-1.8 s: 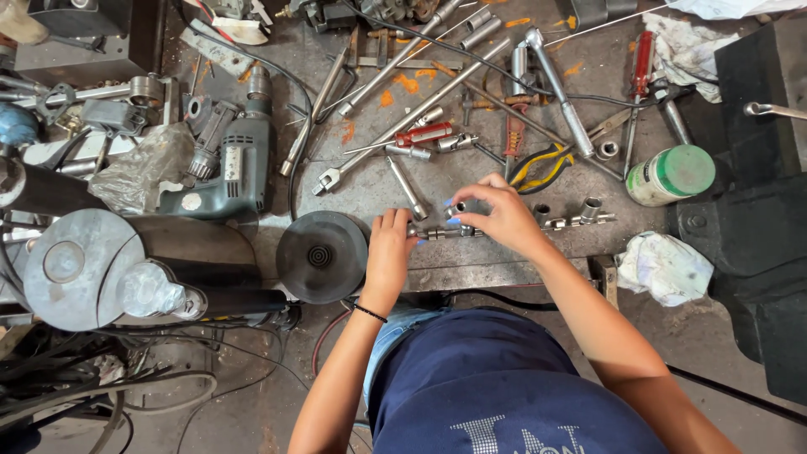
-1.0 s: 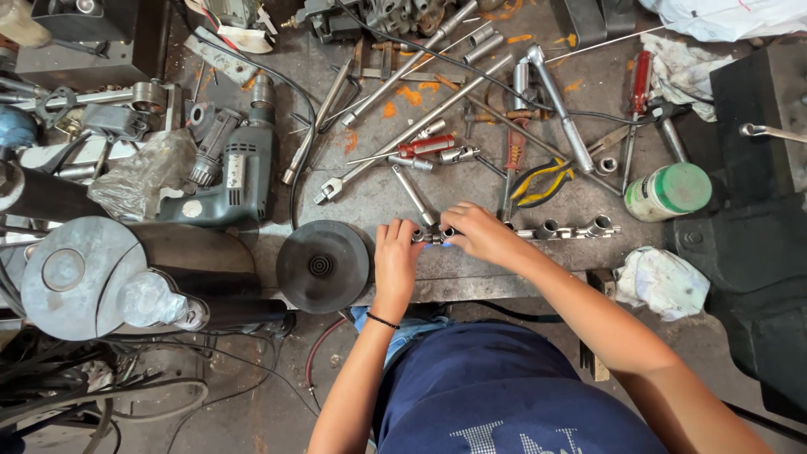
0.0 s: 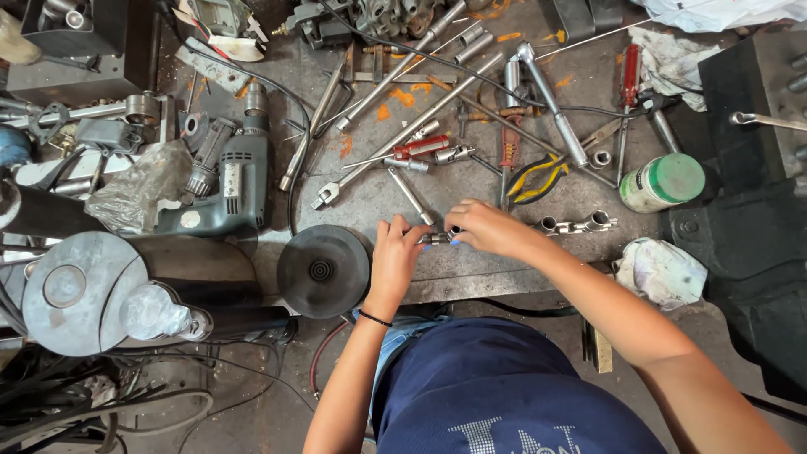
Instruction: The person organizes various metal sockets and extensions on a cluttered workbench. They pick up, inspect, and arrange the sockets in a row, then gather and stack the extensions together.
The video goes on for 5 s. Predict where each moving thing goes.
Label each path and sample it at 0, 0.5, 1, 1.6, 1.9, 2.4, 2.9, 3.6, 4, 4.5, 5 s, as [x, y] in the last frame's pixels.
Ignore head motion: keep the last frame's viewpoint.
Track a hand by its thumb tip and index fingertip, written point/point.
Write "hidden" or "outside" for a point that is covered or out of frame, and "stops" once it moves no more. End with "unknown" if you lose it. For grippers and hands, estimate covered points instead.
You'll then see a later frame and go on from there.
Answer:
chrome universal joint: [453, 154] [453, 154] [453, 154] [453, 154] [453, 154] [452, 156] [445, 162] [455, 164] [471, 175] [445, 156] [468, 169]
left hand: [423, 247]/[427, 232] [425, 247]/[426, 230] [425, 249]/[425, 233] [422, 248]/[418, 229] [423, 243]/[417, 212] [415, 197]/[412, 180] [448, 171]/[443, 143] [463, 171]/[438, 158] [488, 179]/[463, 159] [420, 162]/[430, 165] [453, 189]/[448, 170]
right hand: [455, 243]/[452, 234] [453, 244]/[453, 235] [454, 246]/[451, 237] [502, 169]/[493, 146] [485, 151]/[473, 132] [465, 173]/[459, 154] [458, 174]/[446, 159] [480, 149]/[454, 175] [482, 163]/[456, 175] [463, 165]/[444, 137] [474, 183]/[463, 165]

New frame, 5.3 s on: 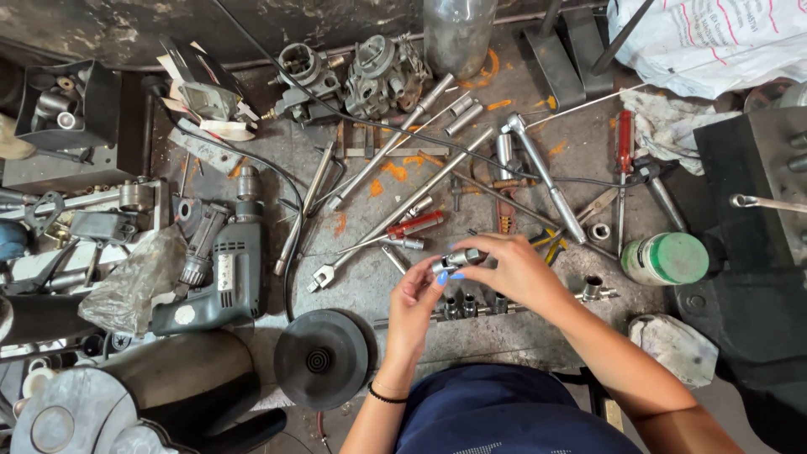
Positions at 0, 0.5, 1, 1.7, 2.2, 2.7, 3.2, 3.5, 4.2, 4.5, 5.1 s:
chrome universal joint: [458, 261] [505, 70] [495, 74] stops
wide chrome socket: [462, 106] [462, 106] [462, 106] [456, 108] [436, 318] [460, 416] [476, 434] [470, 410] [471, 394] [434, 368] [424, 362]
left hand: [447, 277]/[439, 256] [434, 270]/[424, 241] [424, 268]/[415, 239] [421, 275]/[419, 252] [434, 315]/[437, 288] [447, 403]/[492, 392] [475, 430]/[467, 377] [458, 408]/[471, 370] [467, 392]/[464, 357] [430, 382]/[430, 355] [417, 378]/[423, 356]
right hand: [460, 271]/[452, 248] [507, 83]/[499, 65] [499, 88]/[495, 75] [449, 119]/[461, 94] [443, 338]/[447, 325] [465, 448]/[465, 402] outside [476, 438]/[476, 392] [478, 424]/[468, 393] [546, 341]/[545, 305] [568, 294]/[558, 280]

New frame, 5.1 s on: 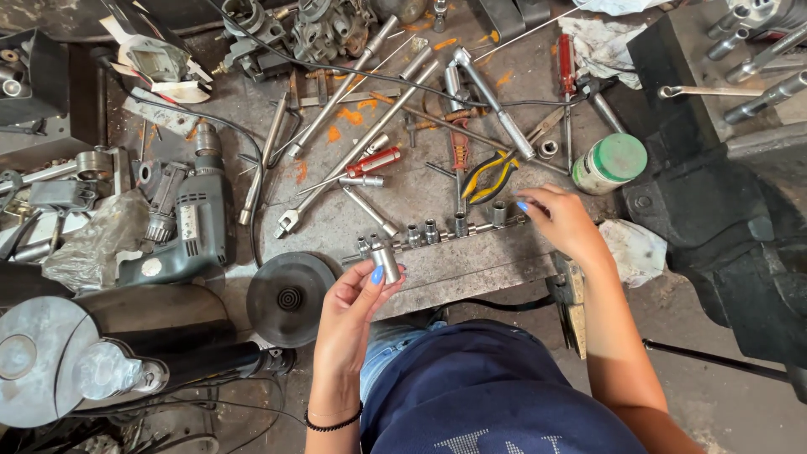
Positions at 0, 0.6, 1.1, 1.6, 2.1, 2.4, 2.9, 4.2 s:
metal socket rail with sockets: [458, 233] [458, 233] [458, 233] [457, 231] [457, 236] [460, 239] [456, 249] [455, 252]
wide chrome socket: [386, 265] [387, 267] [401, 269] [442, 240] [467, 219] [469, 237] [463, 248] [499, 222]
left hand: [380, 277]/[386, 263] [382, 281]/[390, 265] [399, 283]/[402, 265] [443, 247]/[439, 227] [464, 226]/[463, 210] [466, 248]/[465, 229] [462, 257]/[459, 240] [465, 256]/[459, 238]
right hand: [525, 205]/[515, 195] [527, 207]/[505, 197] [528, 205]/[509, 196] [473, 240]/[468, 219] [472, 242]/[475, 235] [477, 250]/[481, 237] [473, 250]/[467, 244] [508, 228]/[501, 205]

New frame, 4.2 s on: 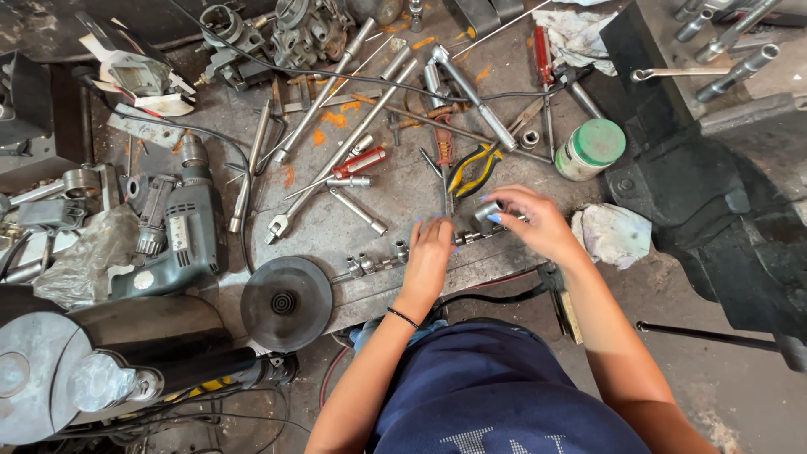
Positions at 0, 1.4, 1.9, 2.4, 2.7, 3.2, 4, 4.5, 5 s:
wide chrome socket: [487, 212] [470, 211] [473, 218] [466, 226] [495, 203] [493, 206] [475, 220] stops
right hand: [495, 217]/[487, 195] [475, 219]/[459, 203] [474, 226]/[462, 213] [467, 237]/[462, 220] [504, 190]/[493, 182] [502, 194]/[500, 188] [474, 231]/[471, 219] [466, 232]/[463, 218] [471, 233]/[471, 216]

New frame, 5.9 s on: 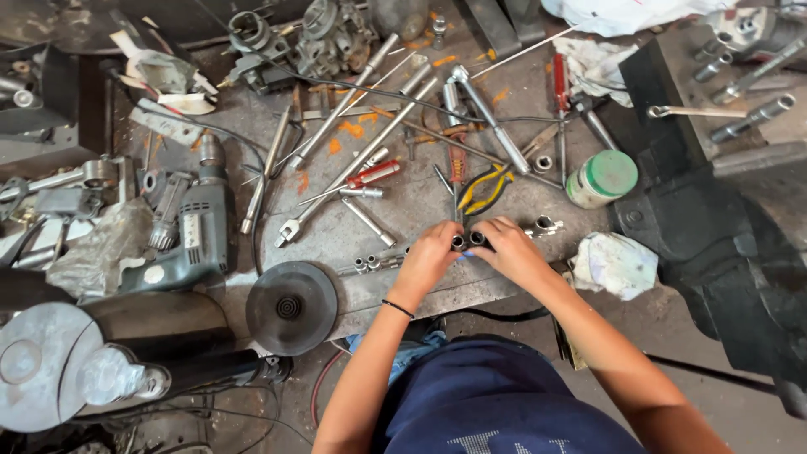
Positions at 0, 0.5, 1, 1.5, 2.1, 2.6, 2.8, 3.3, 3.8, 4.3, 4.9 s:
slim chrome universal joint: [376, 158] [376, 158] [376, 158] [376, 158] [376, 158] [391, 143] [405, 125] [461, 31] [454, 33] [448, 4] [448, 4]
long chrome deep socket: [362, 192] [362, 192] [362, 192] [362, 192] [362, 192] [362, 191] [366, 185] [376, 166] [384, 134] [403, 105] [441, 74]
left hand: [460, 259]/[462, 233] [427, 266]/[425, 235] [385, 255]/[382, 229] [343, 207]/[334, 183] [309, 218]/[297, 186] [368, 203]/[375, 189] [377, 191]/[383, 180] [374, 172]/[374, 155] [384, 138]/[387, 121] [404, 112]/[398, 96] [400, 116]/[398, 94]
right hand: [475, 253]/[473, 232] [472, 242]/[469, 224] [430, 205]/[426, 194] [398, 166]/[394, 154] [386, 161]/[371, 143] [411, 151]/[402, 137] [415, 130]/[412, 123] [442, 49]/[450, 27] [456, 51]/[451, 28] [412, 122]/[408, 107] [434, 78]/[427, 70]

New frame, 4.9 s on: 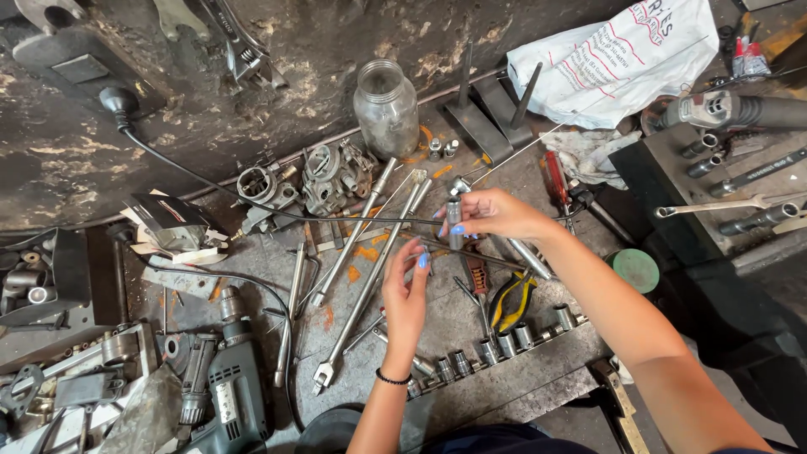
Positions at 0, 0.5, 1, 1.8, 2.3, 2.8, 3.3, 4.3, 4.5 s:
long chrome deep socket: [455, 221] [456, 237] [446, 271] [463, 291] [446, 294] [448, 300] [449, 300] [452, 326] [451, 322]
left hand: [421, 262]/[414, 240] [428, 278]/[433, 260] [432, 281]/[466, 294] [430, 303]/[437, 283] [413, 313]/[418, 292] [412, 319]/[418, 308] [416, 315]/[422, 299] [431, 318]/[425, 291] [431, 317]/[423, 289]
right hand: [452, 231]/[442, 221] [458, 224]/[444, 223] [456, 280]/[432, 250] [470, 298]/[469, 283] [476, 306]/[476, 273] [478, 313]/[481, 283] [481, 317]/[482, 282] [488, 345]/[496, 337] [487, 334]/[494, 330]

